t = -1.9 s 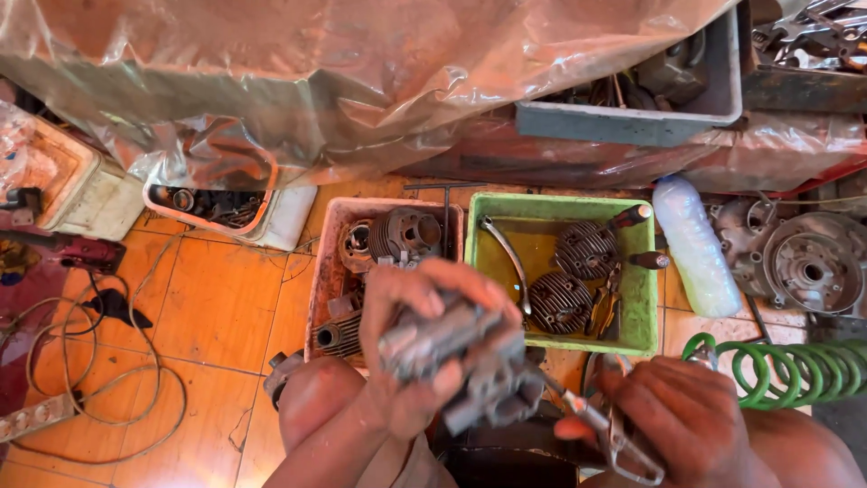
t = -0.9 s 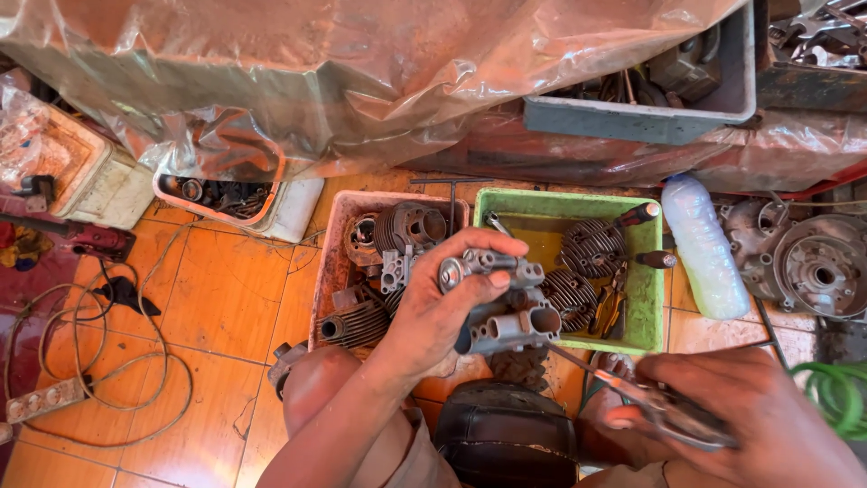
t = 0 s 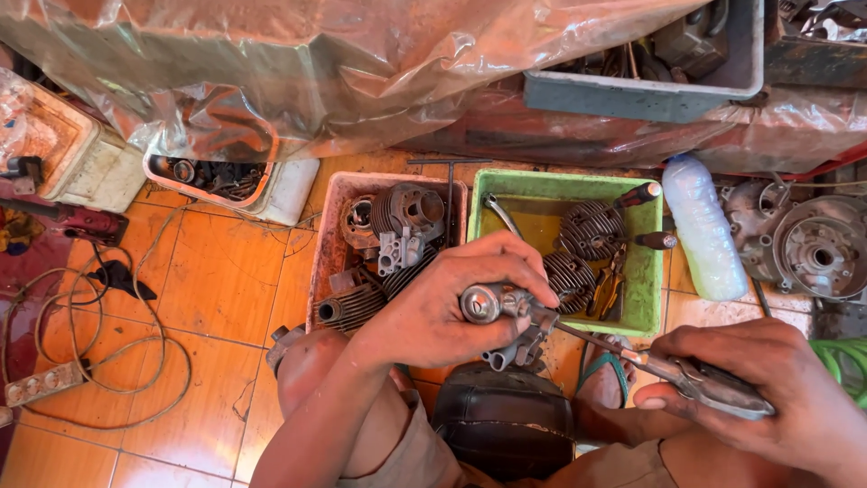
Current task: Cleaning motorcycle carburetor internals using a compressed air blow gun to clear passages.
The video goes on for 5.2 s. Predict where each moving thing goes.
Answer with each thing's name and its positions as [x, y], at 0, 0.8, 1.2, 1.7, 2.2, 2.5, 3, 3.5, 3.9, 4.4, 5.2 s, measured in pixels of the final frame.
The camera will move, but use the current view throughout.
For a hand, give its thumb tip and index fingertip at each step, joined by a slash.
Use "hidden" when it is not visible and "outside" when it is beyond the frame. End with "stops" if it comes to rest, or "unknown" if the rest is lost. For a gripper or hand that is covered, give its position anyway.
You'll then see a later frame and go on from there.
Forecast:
grey metal carburetor body: [508, 319] [507, 308] [484, 259] [469, 229] [433, 214] [432, 214] [442, 210] stops
metal air blow gun with green coiled hose: [702, 382] [712, 378] [719, 381] [647, 360] [634, 349] [622, 351] [612, 343] [611, 347] [599, 351] [588, 353] [586, 354]
left hand: [513, 321]/[555, 304] [511, 310]/[547, 294] [504, 230]/[507, 223] [484, 197]/[478, 196] [450, 194]/[441, 185] [457, 199]/[444, 188] [472, 196]/[450, 188] [475, 201]/[454, 196] [480, 206]/[462, 201] stops
right hand: [659, 410]/[654, 355] [666, 404]/[666, 349] [664, 406]/[669, 347] [612, 381]/[615, 315] [592, 366]/[611, 311] [582, 355]/[600, 315] [575, 346]/[595, 312] [572, 353]/[596, 318] [554, 352]/[599, 337] [547, 347]/[593, 328] [543, 344]/[591, 316]

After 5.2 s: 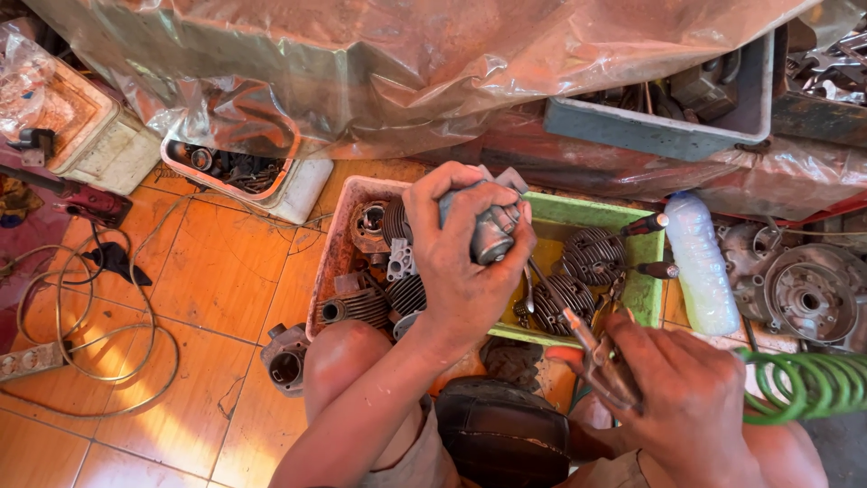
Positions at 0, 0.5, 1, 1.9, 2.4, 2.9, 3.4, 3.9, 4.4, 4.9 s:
grey metal carburetor body: [489, 216] [483, 208] [487, 212] [479, 206] [484, 211] [473, 205] [484, 214] [487, 212] [505, 223] [499, 217]
metal air blow gun with green coiled hose: [606, 365] [610, 370] [609, 371] [605, 373] [595, 368] [606, 375] [598, 365] [579, 369] [571, 372] [598, 386]
left hand: [523, 208]/[512, 199] [499, 209]/[492, 185] [499, 217]/[497, 193] [492, 206]/[484, 183] [499, 211]/[491, 191] [489, 189]/[468, 176] [486, 181]/[466, 177] [512, 198]/[486, 190] [529, 211]/[502, 199] [518, 202]/[493, 196]
right hand: [564, 353]/[612, 329] [564, 372]/[605, 343] [579, 360]/[618, 361] [564, 377]/[600, 348] [550, 365]/[608, 360] [563, 395]/[595, 347] [556, 372]/[588, 339] [576, 359]/[593, 329] [557, 370]/[593, 336] [547, 366]/[609, 368]

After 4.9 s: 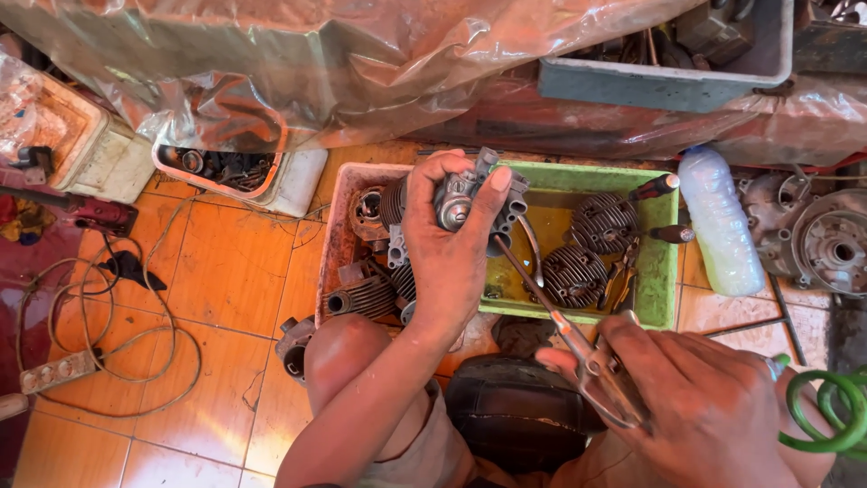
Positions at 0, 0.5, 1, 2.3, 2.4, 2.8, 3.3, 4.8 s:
grey metal carburetor body: [480, 199] [483, 201] [493, 204] [486, 201] [487, 199] [486, 195] [482, 195] [498, 196]
metal air blow gun with green coiled hose: [600, 371] [595, 368] [598, 363] [591, 368] [590, 369] [584, 369] [580, 370] [551, 343]
left hand: [499, 182]/[472, 177] [518, 191]/[486, 183] [529, 190]/[499, 184] [517, 190]/[491, 186] [514, 190]/[488, 185] [509, 186]/[485, 184] [505, 185]/[481, 185] [518, 186]/[494, 183]
right hand: [545, 353]/[611, 351] [544, 355]/[620, 359] [552, 361]/[633, 365] [543, 362]/[617, 358] [542, 359]/[610, 354] [538, 358]/[604, 352] [557, 351]/[599, 351] [545, 336]/[592, 341]

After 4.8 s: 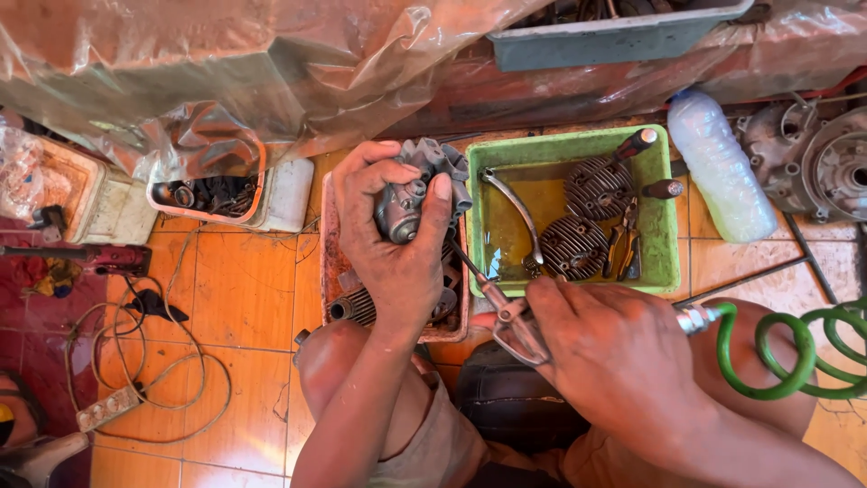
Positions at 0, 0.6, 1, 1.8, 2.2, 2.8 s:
grey metal carburetor body: [420, 191] [369, 180] [382, 187] [383, 186] [385, 185] [422, 182]
metal air blow gun with green coiled hose: [516, 325] [524, 331] [516, 324] [496, 341] [492, 336] [489, 290]
left hand: [438, 178]/[413, 180] [361, 161]/[337, 161] [376, 174]/[354, 175] [392, 171]/[366, 160] [400, 161]/[376, 150] [440, 167]/[411, 148]
right hand: [509, 320]/[556, 319] [486, 342]/[541, 310] [473, 337]/[542, 314] [488, 314]/[524, 315] [501, 311]/[523, 310] [521, 284]/[514, 263]

